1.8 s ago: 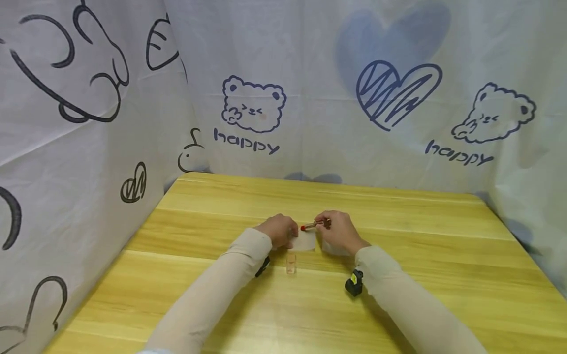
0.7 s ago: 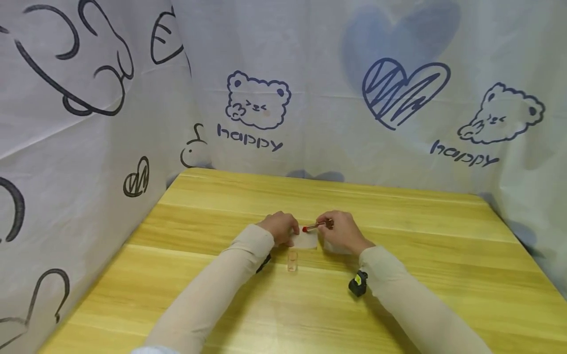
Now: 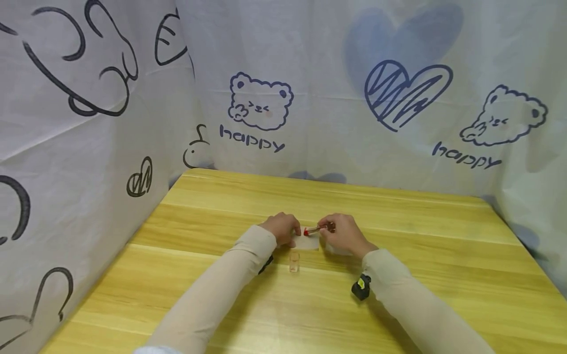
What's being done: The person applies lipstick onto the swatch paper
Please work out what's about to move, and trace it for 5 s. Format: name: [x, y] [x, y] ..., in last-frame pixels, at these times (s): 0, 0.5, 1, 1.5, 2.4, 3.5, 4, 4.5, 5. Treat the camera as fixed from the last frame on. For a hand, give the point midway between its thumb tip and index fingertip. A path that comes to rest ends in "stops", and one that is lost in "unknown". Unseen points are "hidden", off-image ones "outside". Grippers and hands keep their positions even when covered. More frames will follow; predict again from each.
red lipstick tube: [320, 228] [319, 231] [319, 234] [319, 238] [322, 237] [333, 231] [341, 224] [353, 225] [355, 227]
left hand: [296, 237] [296, 236] [296, 237] [296, 237] [296, 238] [294, 236] [309, 232] [323, 238] [329, 245]
right hand: [315, 225] [315, 228] [315, 231] [315, 234] [318, 234] [328, 226] [336, 221] [347, 220] [349, 223]

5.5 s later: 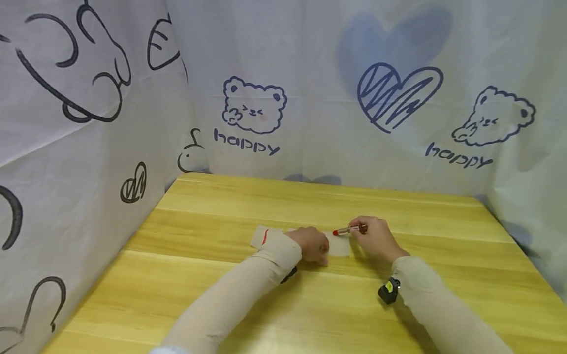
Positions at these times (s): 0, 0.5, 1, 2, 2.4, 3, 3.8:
red lipstick tube: [350, 229] [350, 230] [350, 231] [349, 235] [349, 237] [349, 240] [348, 245]
right hand: [345, 225] [344, 227] [344, 228] [343, 232] [344, 233] [343, 235] [343, 239]

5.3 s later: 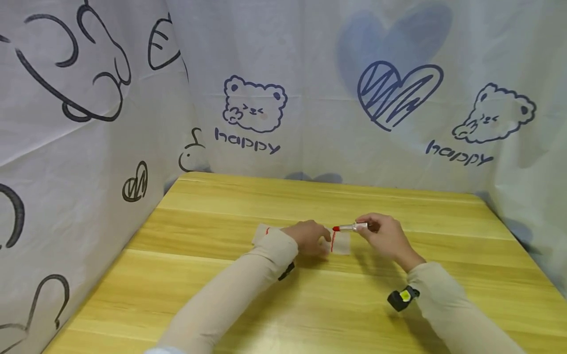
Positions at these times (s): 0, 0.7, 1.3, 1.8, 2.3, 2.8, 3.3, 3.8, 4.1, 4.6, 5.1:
red lipstick tube: [352, 227] [339, 214] [334, 213] [330, 217] [329, 215] [327, 214] [328, 214] stops
left hand: [326, 244] [329, 231] [331, 211] [329, 210] [327, 207] stops
right hand: [350, 223] [344, 211] [340, 210] [336, 212] [333, 212] [330, 211] [329, 213] [337, 205] [336, 208] [332, 209] [333, 212]

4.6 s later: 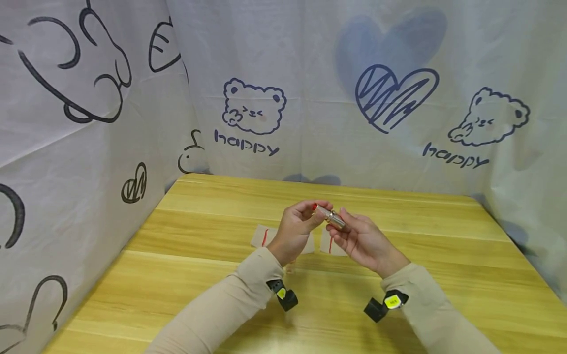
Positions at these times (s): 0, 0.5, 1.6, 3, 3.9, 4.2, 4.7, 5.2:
red lipstick tube: [330, 216] [329, 217] [334, 225] [334, 244] [335, 241] [334, 238] [332, 234] [325, 237]
clear lipstick cap: hidden hidden [291, 264] [291, 264] [291, 265] [292, 261] [293, 250] [294, 245]
left hand: [322, 206] [323, 206] [307, 216] [282, 255] [291, 261] [291, 255] [291, 249] [292, 247]
right hand: [331, 210] [331, 213] [336, 224] [335, 241] [335, 237] [334, 234] [332, 231] [328, 234]

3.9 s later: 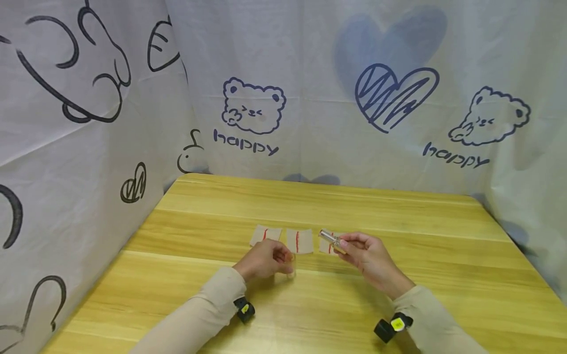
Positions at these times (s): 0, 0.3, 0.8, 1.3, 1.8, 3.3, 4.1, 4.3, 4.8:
red lipstick tube: [334, 241] [334, 238] [332, 234] [324, 237] [320, 242] [319, 251] [323, 248] [332, 244] [343, 237]
clear lipstick cap: [291, 265] [291, 261] [292, 250] [294, 245] [295, 243] [303, 249] [313, 238] [327, 231] [340, 227]
left hand: [290, 261] [291, 255] [291, 249] [292, 247] [296, 244] [309, 249] [298, 237] [285, 232] [266, 243]
right hand: [334, 237] [334, 234] [332, 231] [327, 234] [323, 237] [318, 242] [321, 245] [329, 240] [339, 237]

